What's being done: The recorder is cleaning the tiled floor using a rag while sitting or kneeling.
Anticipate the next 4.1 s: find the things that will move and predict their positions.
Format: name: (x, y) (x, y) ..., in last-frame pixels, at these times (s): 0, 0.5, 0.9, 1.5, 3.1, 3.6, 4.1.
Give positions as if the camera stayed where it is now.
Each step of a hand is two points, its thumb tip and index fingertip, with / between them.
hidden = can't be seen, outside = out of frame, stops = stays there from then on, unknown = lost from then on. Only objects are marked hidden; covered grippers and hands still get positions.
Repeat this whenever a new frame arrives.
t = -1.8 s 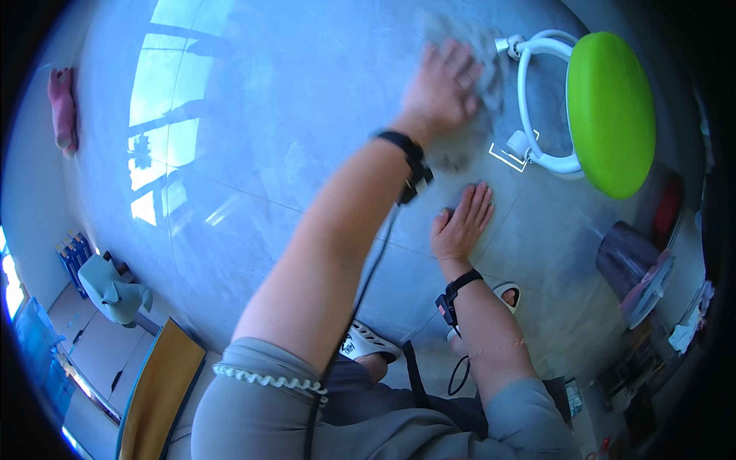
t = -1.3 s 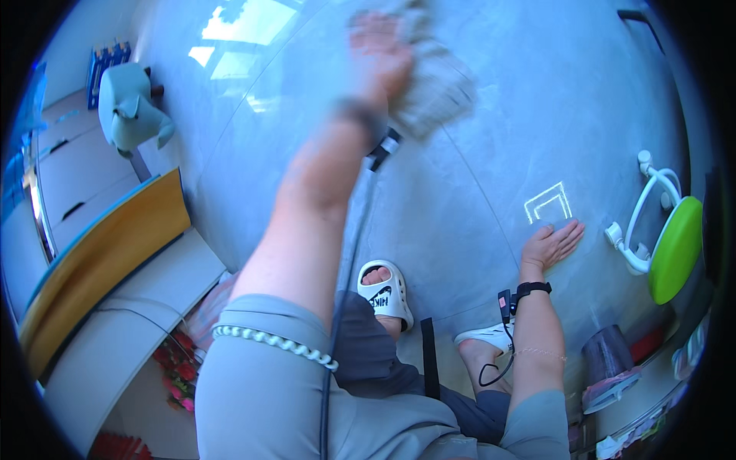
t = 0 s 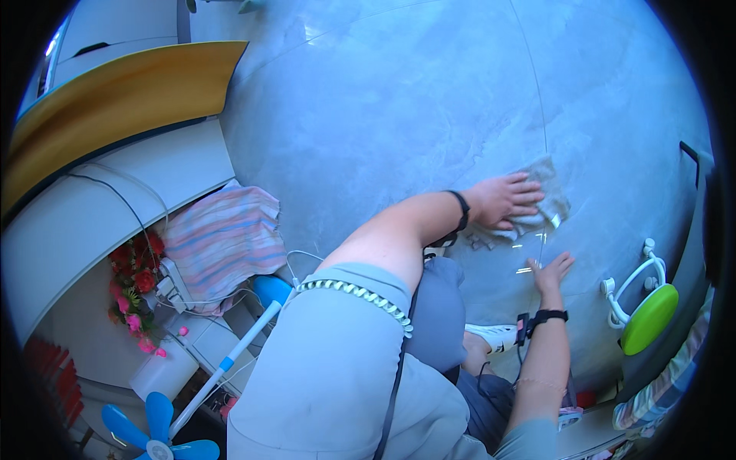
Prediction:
grey cloth rag: (527, 205) (314, 186) (302, 122) (556, 210) (584, 95) (329, 81) (298, 107)
left hand: (511, 225)/(537, 207) (290, 177)/(272, 179) (289, 97)/(270, 87) (533, 225)/(556, 220) (590, 105)/(599, 88) (316, 75)/(317, 73) (295, 109)/(275, 112)

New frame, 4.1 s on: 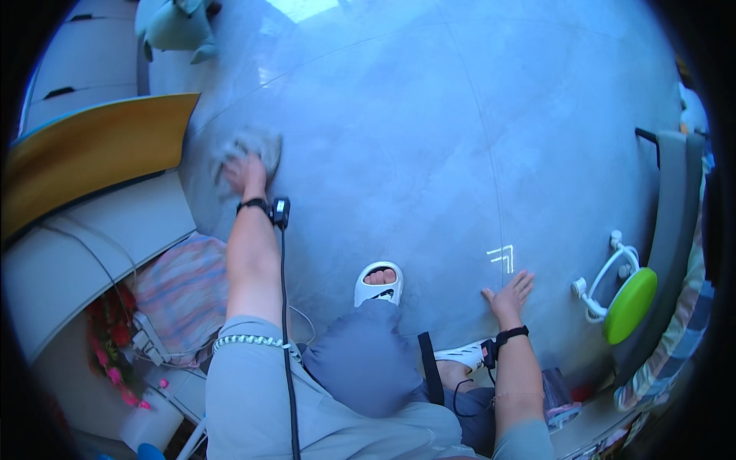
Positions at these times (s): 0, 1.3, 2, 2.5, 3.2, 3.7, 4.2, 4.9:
grey cloth rag: (248, 159) (465, 257) (547, 263) (519, 251) (567, 248) (556, 249) (474, 255) (512, 397)
green rolling stool with white base: (624, 300) (624, 300) (623, 285) (584, 344) (491, 395) (448, 422) (459, 415) hidden
left hand: (246, 161)/(228, 165) (471, 246)/(472, 236) (540, 255)/(539, 246) (522, 240)/(522, 228) (559, 262)/(573, 262) (542, 263)/(554, 270) (481, 270)/(490, 267) (510, 414)/(526, 377)
right hand: (485, 293)/(527, 273) (576, 426)/(576, 417) (591, 275)/(592, 276) (556, 359)/(552, 355) (475, 404)/(476, 397) (443, 428)/(451, 418) (474, 419)/(482, 398) (574, 397)/(584, 383)

